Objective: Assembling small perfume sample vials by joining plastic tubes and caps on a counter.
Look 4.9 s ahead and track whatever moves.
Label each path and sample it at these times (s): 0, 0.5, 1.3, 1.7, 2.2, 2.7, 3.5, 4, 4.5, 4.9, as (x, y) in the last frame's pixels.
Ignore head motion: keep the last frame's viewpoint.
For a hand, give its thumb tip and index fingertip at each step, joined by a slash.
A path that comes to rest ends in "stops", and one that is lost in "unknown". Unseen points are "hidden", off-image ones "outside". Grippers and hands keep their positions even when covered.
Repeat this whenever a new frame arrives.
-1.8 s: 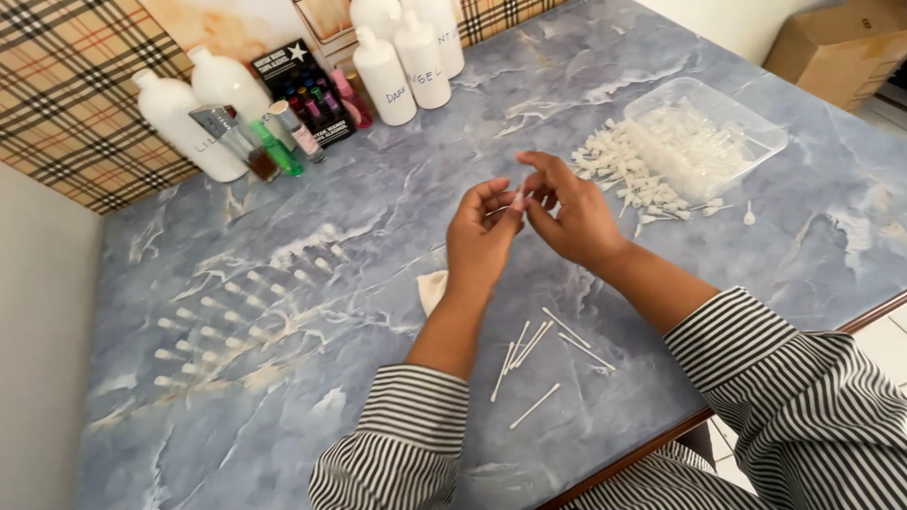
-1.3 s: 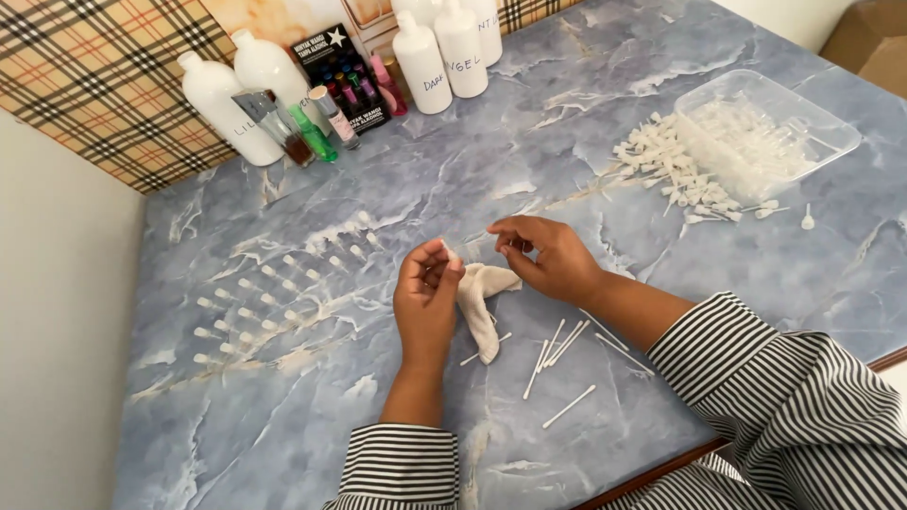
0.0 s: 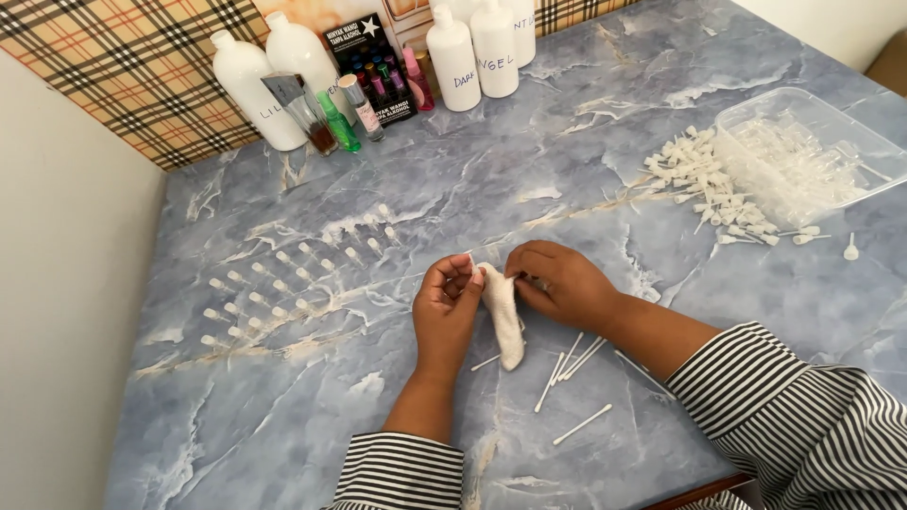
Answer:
cream cloth: (503, 315) (510, 313) (517, 316) (517, 316) (517, 316) (517, 316) (517, 316) (514, 292) (522, 293) (518, 307)
white cotton swab: (496, 357) (496, 357) (482, 321) (491, 292) (498, 284) (498, 284) (496, 360) (506, 388) stops
white vial cap with dip stick: (473, 266) (474, 265) (455, 263) (461, 264) (467, 266) (465, 266) (457, 265) (475, 264) (486, 278) (479, 275)
left hand: (477, 277)/(467, 261) (478, 276)/(468, 258) (460, 269)/(457, 260) (468, 271)/(464, 258) (473, 274)/(470, 262) (474, 273)/(470, 262) (467, 269)/(463, 261) (475, 273)/(473, 257) (491, 280)/(488, 266) (498, 285)/(487, 263)
right hand: (512, 283)/(510, 276) (514, 276)/(505, 267) (486, 326)/(492, 324) (499, 299)/(498, 293) (505, 286)/(502, 279) (503, 286)/(503, 277) (499, 364)/(488, 363) (505, 314)/(507, 300) (514, 274)/(520, 277) (507, 289)/(514, 283)

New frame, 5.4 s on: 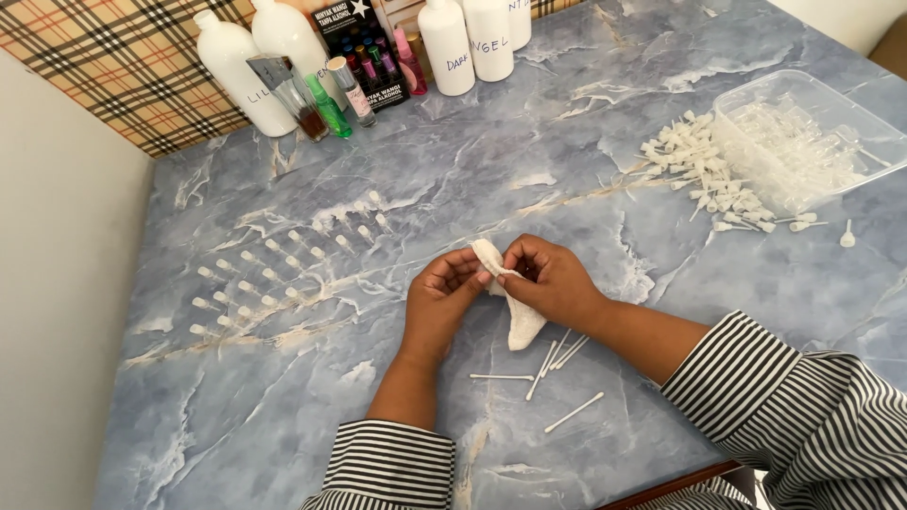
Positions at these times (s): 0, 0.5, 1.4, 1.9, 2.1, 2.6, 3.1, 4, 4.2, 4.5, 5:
white vial cap with dip stick: (465, 261) (456, 257) (480, 223) (492, 205) (486, 218) hidden hidden (474, 212) (481, 216) stops
left hand: (495, 274)/(482, 249) (449, 256)/(442, 242) (488, 253)/(465, 222) (492, 253)/(479, 222) (490, 253)/(480, 221) (487, 251)/(477, 221) (480, 247)/(469, 216) (472, 240)/(469, 222) (478, 241)/(470, 224) (478, 241)/(479, 225) (475, 240)/(472, 222)
right hand: (502, 278)/(506, 271) (502, 282)/(507, 270) (478, 252)/(470, 245) (488, 216)/(485, 193) (476, 228)/(474, 210) (479, 243)/(477, 230) (488, 255)/(465, 212) (482, 249)/(471, 197) (483, 239)/(476, 193) (480, 238)/(482, 191) (486, 232)/(480, 195)

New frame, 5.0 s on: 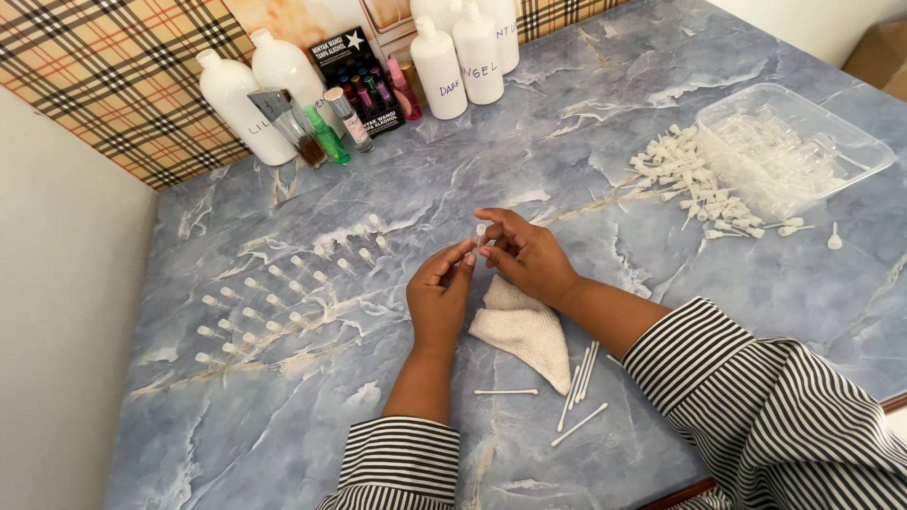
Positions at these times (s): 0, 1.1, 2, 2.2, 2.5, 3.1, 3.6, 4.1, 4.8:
clear plastic vial tube: (479, 244) (476, 244) (375, 269) (343, 299) (331, 309) stops
white vial cap with dip stick: (480, 229) (477, 231) (373, 256) (336, 289) (324, 299) stops
left hand: (474, 257)/(470, 239) (465, 250)/(475, 246) (383, 290)/(366, 263) (355, 329)/(335, 298) (363, 339)/(332, 310) (365, 345)/(336, 313) (371, 346)/(346, 320) (414, 344)/(414, 325) (488, 279)/(488, 254)
right hand: (484, 248)/(477, 213) (472, 255)/(474, 240) (376, 269)/(377, 252) (352, 297)/(352, 286) (343, 307)/(347, 302) (342, 308)/(341, 302) (357, 308)/(349, 289) (459, 260)/(453, 242) (531, 254)/(526, 242)

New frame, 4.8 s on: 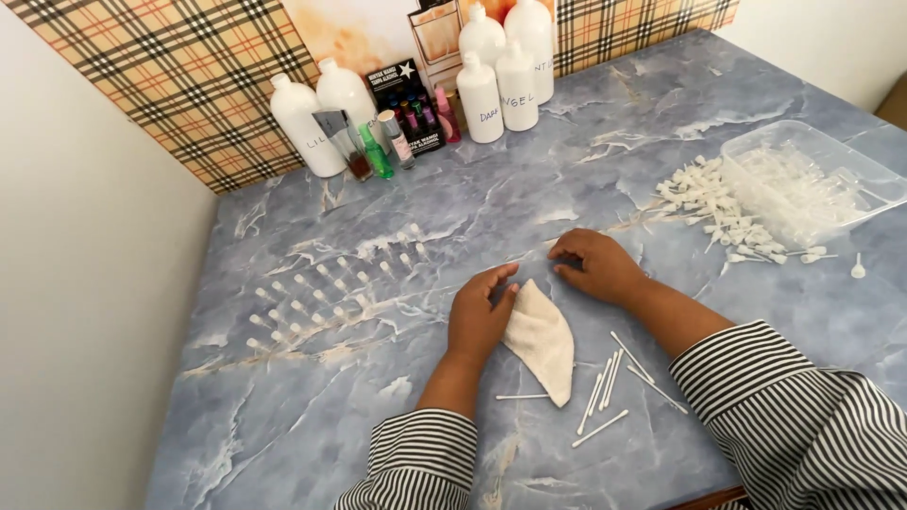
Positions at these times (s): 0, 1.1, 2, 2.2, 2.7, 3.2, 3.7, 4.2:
left hand: (514, 287)/(516, 264) (526, 298)/(533, 284) (526, 297)/(534, 283) (527, 299)/(534, 283) (557, 253)/(562, 234) (744, 189)/(758, 174) (764, 177)/(777, 154) (790, 160)/(798, 142)
right hand: (556, 269)/(552, 257) (554, 274)/(550, 266) (554, 273)/(550, 266) (552, 275)/(550, 266) (585, 241)/(581, 226) (811, 161)/(812, 151) (794, 176)/(787, 156) (796, 164)/(803, 128)

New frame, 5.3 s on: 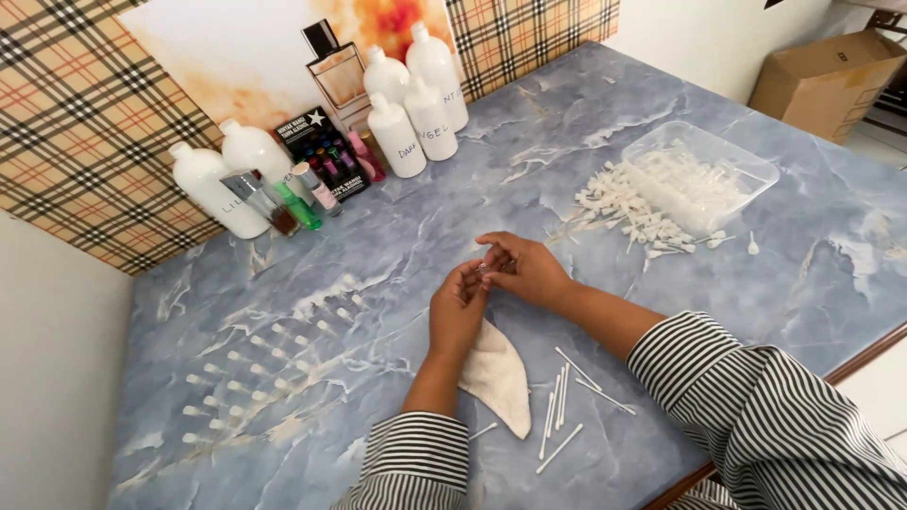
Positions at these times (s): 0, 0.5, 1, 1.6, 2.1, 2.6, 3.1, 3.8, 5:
left hand: (486, 281)/(481, 260) (486, 283)/(480, 262) (484, 284)/(474, 262) (474, 279)/(462, 258) (472, 279)/(464, 259) (468, 282)/(466, 262) (471, 279)/(470, 262) (483, 282)/(478, 261) (481, 281)/(479, 260)
right hand: (487, 278)/(478, 242) (488, 276)/(480, 255) (488, 276)/(485, 262) (489, 279)/(488, 269) (489, 277)/(488, 267) (490, 279)/(488, 270) (491, 274)/(488, 265) stops

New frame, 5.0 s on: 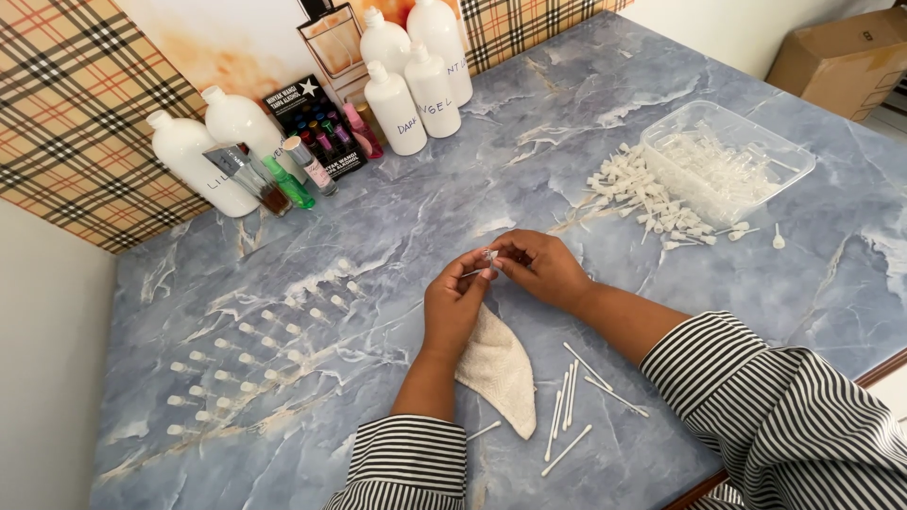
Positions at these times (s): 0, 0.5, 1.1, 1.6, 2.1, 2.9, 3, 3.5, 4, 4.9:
cream cloth: (497, 370) (497, 370) (497, 370) (505, 307) (509, 287) (516, 293) stops
clear plastic vial tube: (490, 256) (488, 261) (469, 256) (458, 253) hidden hidden hidden hidden hidden hidden
white vial cap with dip stick: (478, 272) (476, 267) (457, 266) (450, 264) (458, 271) (473, 282) (474, 266) hidden hidden hidden
left hand: (488, 273)/(485, 250) (487, 274)/(484, 250) (472, 263)/(464, 246) (462, 260)/(452, 245) (487, 268)/(477, 248) (494, 271)/(484, 251) (495, 270)/(484, 250) (495, 273)/(486, 253) (497, 275)/(483, 254) (487, 268)/(481, 253)
right hand: (495, 263)/(491, 250) (494, 265)/(490, 255) (485, 306)/(497, 293) (507, 262)/(509, 261) (498, 250)/(492, 247) (495, 262)/(498, 242) stops

